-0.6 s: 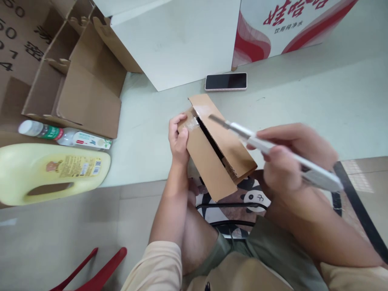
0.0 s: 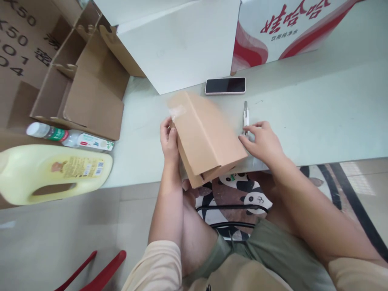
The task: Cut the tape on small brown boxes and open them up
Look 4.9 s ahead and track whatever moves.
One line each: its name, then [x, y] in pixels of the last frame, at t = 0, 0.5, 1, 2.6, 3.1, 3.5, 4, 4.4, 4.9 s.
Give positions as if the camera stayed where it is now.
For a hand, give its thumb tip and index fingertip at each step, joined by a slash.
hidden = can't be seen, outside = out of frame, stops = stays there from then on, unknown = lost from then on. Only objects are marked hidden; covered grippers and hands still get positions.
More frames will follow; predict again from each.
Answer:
small brown cardboard box: [205, 137] [217, 129] [212, 119] [214, 129] [212, 134] [210, 122] [207, 108] [194, 106] [190, 112]
white utility knife: [246, 120] hidden hidden hidden hidden hidden [259, 117] stops
left hand: [175, 127]/[172, 119] [179, 125]/[186, 127] [177, 125]/[177, 127] unknown
right hand: [240, 136]/[243, 129] [252, 123]/[244, 124] [240, 143]/[240, 114] [262, 122]/[255, 123] [263, 120]/[254, 123] [275, 118]/[265, 114] [219, 141]/[243, 107] [232, 141]/[225, 122] [222, 149]/[213, 137]

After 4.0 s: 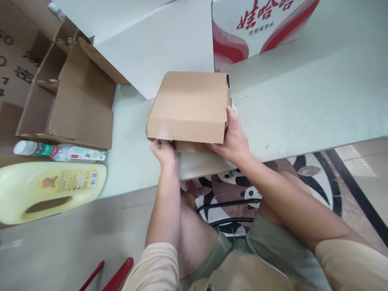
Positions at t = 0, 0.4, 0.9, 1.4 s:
small brown cardboard box: [191, 109] [177, 109] [175, 116] [172, 114]
left hand: [166, 128]/[166, 130] [152, 128]/[155, 128] [141, 130]/[154, 123] [145, 133]/[147, 127]
right hand: [207, 141]/[226, 105] [219, 140]/[210, 122] [211, 149]/[202, 137] [216, 134]/[218, 116]

